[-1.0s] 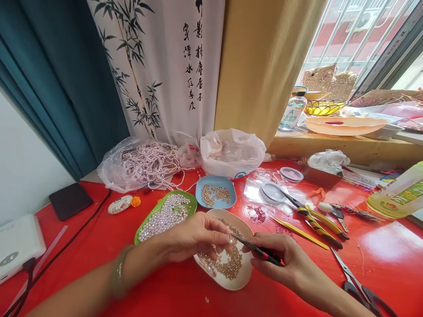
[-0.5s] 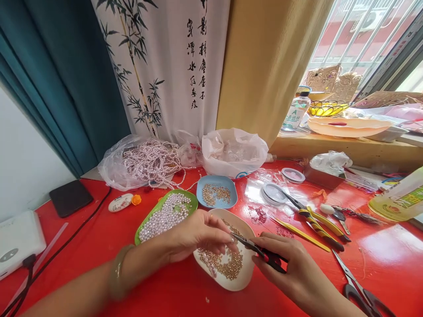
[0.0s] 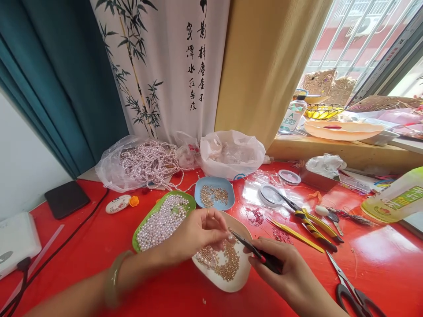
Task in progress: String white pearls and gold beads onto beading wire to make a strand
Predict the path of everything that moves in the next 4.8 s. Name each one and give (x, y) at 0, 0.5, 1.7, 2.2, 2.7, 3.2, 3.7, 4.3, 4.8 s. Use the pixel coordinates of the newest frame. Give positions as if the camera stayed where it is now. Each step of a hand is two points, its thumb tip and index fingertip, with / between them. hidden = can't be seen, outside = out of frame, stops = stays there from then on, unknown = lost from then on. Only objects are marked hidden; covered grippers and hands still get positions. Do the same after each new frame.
black-handled pliers: (256, 252) (255, 252) (258, 250) (258, 268) (259, 272) (260, 274) (263, 276) (262, 275) (259, 262)
short beaded wire strand: (211, 252) hidden (218, 249) (217, 256) (216, 260) (215, 260) (215, 259) (215, 263) (214, 263)
left hand: (233, 235)/(226, 232) (232, 239)/(234, 240) (234, 225)/(236, 237) (234, 230)/(239, 230) (235, 233)/(240, 238) (233, 233)/(238, 243) (234, 235)/(240, 231) (233, 235)/(240, 233) (231, 233)/(233, 252)
right hand: (249, 255)/(245, 263) (247, 257)/(240, 260) (247, 256)/(240, 258) (259, 257)/(248, 278) (258, 261)/(255, 288) (258, 262)/(265, 311) (260, 264)/(264, 307) (257, 263)/(261, 303) (253, 263)/(269, 297)

